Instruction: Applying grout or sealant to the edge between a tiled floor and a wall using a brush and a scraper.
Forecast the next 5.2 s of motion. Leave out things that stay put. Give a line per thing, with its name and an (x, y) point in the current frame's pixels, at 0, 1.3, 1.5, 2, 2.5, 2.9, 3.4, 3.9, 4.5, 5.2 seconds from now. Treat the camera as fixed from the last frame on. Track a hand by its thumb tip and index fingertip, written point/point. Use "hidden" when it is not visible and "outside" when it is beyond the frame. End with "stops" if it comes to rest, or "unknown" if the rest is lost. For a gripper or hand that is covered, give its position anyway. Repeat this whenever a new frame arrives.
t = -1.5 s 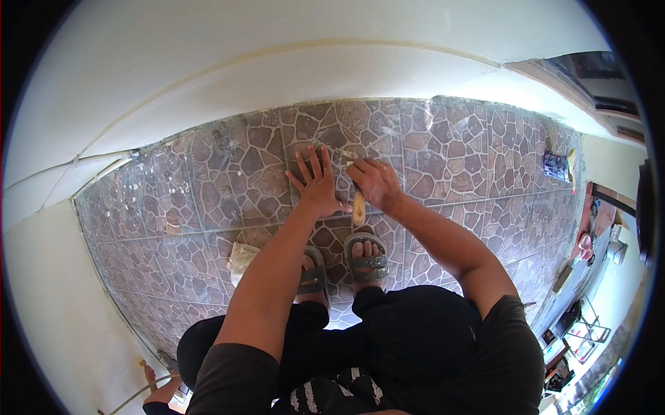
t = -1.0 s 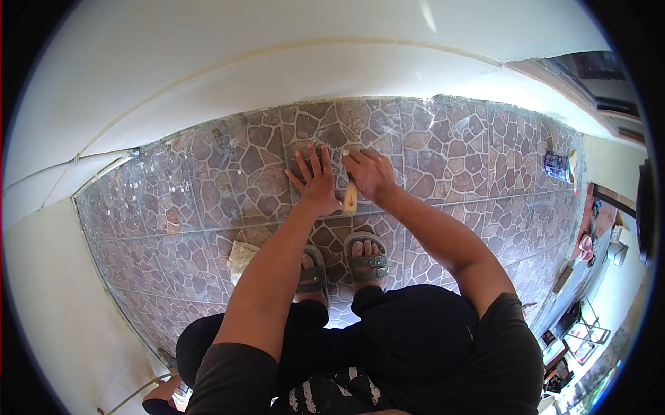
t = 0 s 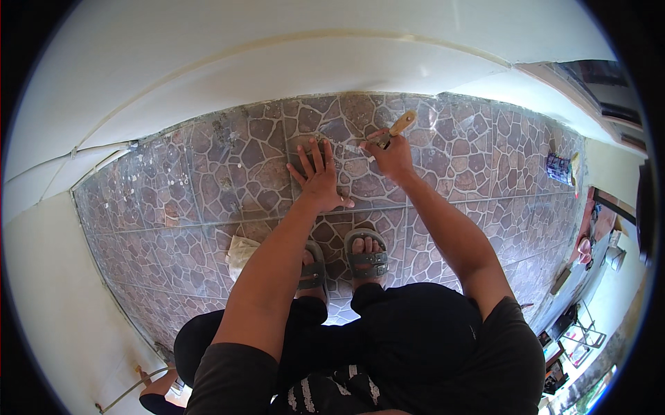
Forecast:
wooden-handled metal scraper: (390, 133) (373, 135) (360, 180) (360, 189) (353, 184) (357, 173) (355, 197) (417, 139) (402, 134) (401, 138)
right hand: (364, 147)/(371, 144) (361, 149)/(358, 143) (358, 175)/(352, 166) (355, 171)/(353, 166) (351, 165)/(351, 159) (353, 163)/(353, 158) (354, 172)/(352, 167) (388, 140)/(391, 139) (371, 143)/(376, 144) (391, 137)/(393, 138)

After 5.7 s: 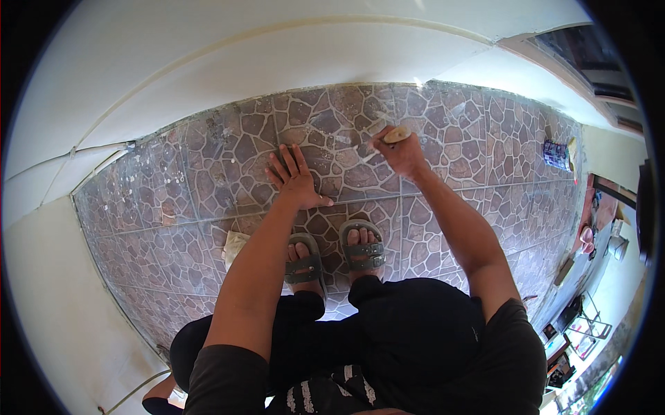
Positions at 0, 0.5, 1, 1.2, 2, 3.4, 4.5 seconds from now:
wooden-handled metal scraper: (384, 139) (382, 134) (351, 131) (359, 113) (348, 109) (341, 166) (341, 162)
right hand: (372, 146)/(376, 144) (371, 135)/(376, 135) (349, 125)/(350, 125) (348, 115)/(349, 115) (337, 113)/(337, 115) (339, 163)/(337, 158) (341, 154)/(339, 150)

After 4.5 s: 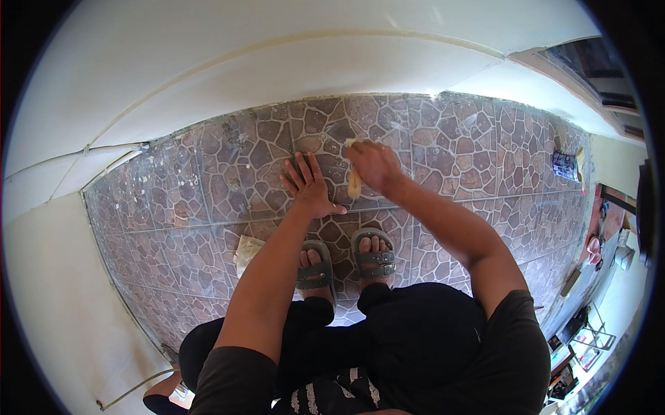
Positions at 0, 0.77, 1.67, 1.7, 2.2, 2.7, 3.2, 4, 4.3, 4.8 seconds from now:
wooden-handled metal scraper: (354, 170) (369, 150) (338, 161) (339, 162) (340, 155) (340, 163) (335, 160) (340, 183) (345, 190) (352, 178)
right hand: (355, 162)/(353, 159) (370, 139)/(365, 133) (338, 152)/(336, 148) (337, 154)/(336, 149) (338, 145)/(336, 140) (336, 148)/(336, 144) (334, 151)/(331, 146) (336, 169)/(333, 163) (340, 172)/(337, 168) (352, 168)/(349, 163)

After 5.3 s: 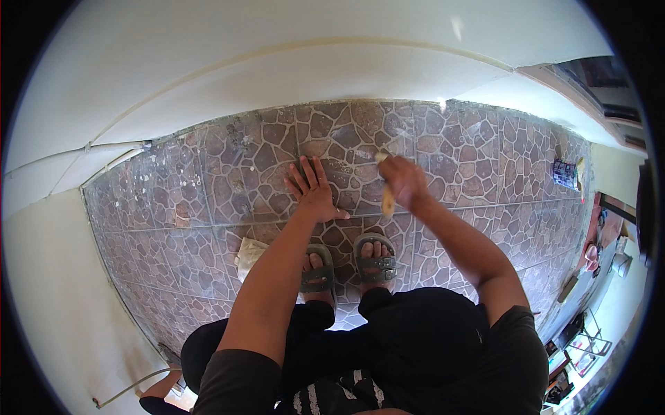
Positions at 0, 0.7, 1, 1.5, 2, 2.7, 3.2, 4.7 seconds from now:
wooden-handled metal scraper: (387, 187) (385, 184) (384, 187) (432, 148) (449, 127) (449, 120) (439, 121) (439, 111)
right hand: (386, 172)/(383, 166) (386, 168)/(385, 163) (385, 171)/(383, 167) (419, 151)/(418, 146) (424, 124)/(430, 124) (423, 122)/(428, 117) (418, 124)/(423, 120) (408, 116)/(413, 113)

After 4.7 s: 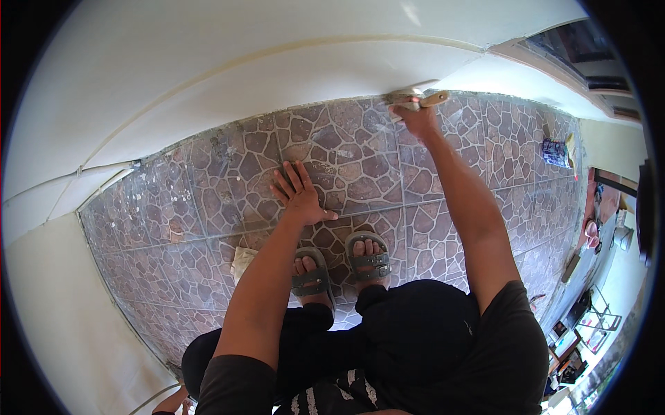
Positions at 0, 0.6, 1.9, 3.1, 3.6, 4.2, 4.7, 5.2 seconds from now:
wooden-handled metal scraper: (418, 103) (403, 114) (419, 161) (356, 184) (328, 206) (325, 254) (344, 257) (347, 244)
cream cloth rag: (244, 262) (244, 262) (260, 286) (259, 288) (285, 344) (426, 276) (505, 159) (442, 162)
right hand: (388, 111)/(392, 108) (376, 126)/(380, 121) (391, 172)/(393, 168) (327, 208)/(334, 188) (300, 269)/(312, 196) (407, 272)/(391, 245) (489, 140)/(500, 138) (388, 169)/(398, 136)

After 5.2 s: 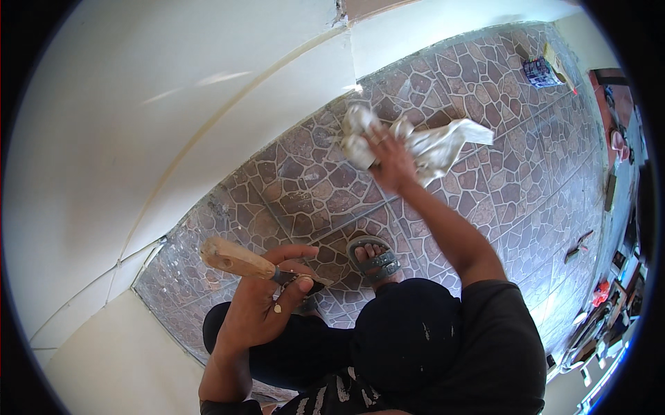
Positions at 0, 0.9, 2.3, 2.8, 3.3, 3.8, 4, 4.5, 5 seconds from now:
wooden-handled metal scraper: (281, 277) (234, 333) (159, 360) (149, 328) (150, 358) (154, 356) (152, 362) (160, 368) (156, 377)
cream cloth rag: (405, 145) (382, 142) (322, 234) (436, 181) (339, 145) (272, 222) (331, 155) (258, 218) (315, 177)
left hand: (308, 280)/(309, 279) (274, 333)/(274, 326) (185, 358)/(195, 343) (158, 329)/(173, 316) (157, 358)/(168, 343) (162, 357)/(173, 340) (160, 362)/(170, 345) (166, 366)/(175, 348) (159, 379)/(162, 360)
right hand: (370, 167)/(364, 132) (367, 144)/(368, 112) (316, 248)/(297, 234) (415, 166)/(419, 141) (320, 143)/(326, 123) (266, 214)/(259, 198) (315, 141)/(330, 122) (246, 236)/(239, 228) (298, 173)/(309, 148)

